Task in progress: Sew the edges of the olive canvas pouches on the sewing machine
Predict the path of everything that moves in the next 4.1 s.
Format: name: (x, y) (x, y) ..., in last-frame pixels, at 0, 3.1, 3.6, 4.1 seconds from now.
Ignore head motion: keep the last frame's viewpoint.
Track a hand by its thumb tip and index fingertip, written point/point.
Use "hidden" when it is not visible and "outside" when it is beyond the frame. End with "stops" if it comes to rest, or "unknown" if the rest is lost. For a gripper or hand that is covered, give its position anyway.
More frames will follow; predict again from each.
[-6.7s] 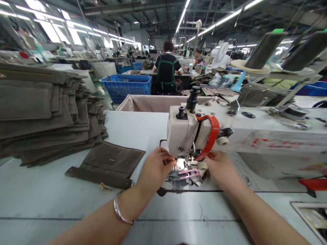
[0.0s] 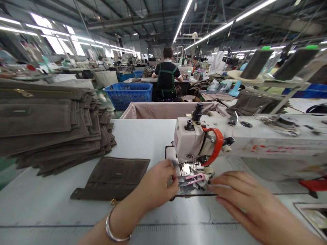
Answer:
pink thread snips: (193, 180) hidden hidden (232, 180)
left hand: (175, 180)/(177, 183) (179, 179)/(184, 177) (179, 180)/(183, 175) (176, 177)/(180, 172)

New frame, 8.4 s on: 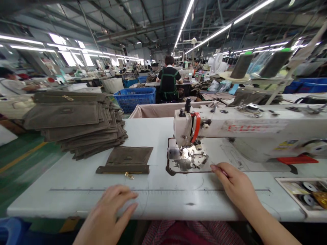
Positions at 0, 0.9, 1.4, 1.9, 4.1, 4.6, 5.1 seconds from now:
olive canvas pouch: (128, 161) (128, 161) (128, 161) (128, 161) (128, 161) (128, 161) (123, 170)
loose piece of dark thread: hidden hidden hidden hidden (145, 141) (153, 142) (153, 142)

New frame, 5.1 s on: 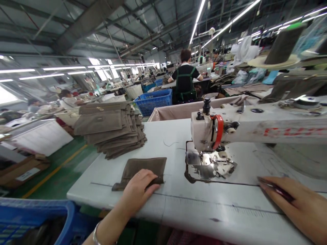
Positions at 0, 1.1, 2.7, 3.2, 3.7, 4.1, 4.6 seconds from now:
olive canvas pouch: (143, 172) outside outside outside (173, 235) (157, 182) (180, 161)
pink thread snips: hidden outside outside outside (267, 234) (254, 182) (260, 171)
left hand: (156, 185)/(158, 178) (162, 237)/(172, 227) unknown

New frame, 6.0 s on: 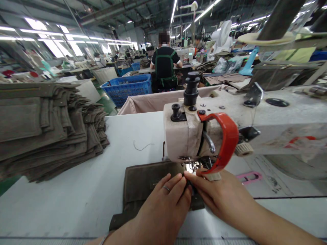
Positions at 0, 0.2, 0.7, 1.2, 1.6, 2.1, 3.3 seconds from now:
olive canvas pouch: (152, 187) (151, 186) (151, 186) (151, 183) (151, 182) (152, 181) (154, 171)
left hand: (189, 209)/(192, 189) (188, 205)/(190, 186) (189, 206)/(191, 187) (187, 203)/(189, 191) (189, 207)/(193, 188) (187, 210)/(189, 199) (185, 183)/(190, 182)
right hand: (198, 185)/(186, 174) (197, 183)/(184, 172) (197, 183)/(186, 173) (199, 179)/(188, 168) (198, 180)/(187, 170) (199, 182)/(185, 176) (201, 184)/(194, 181)

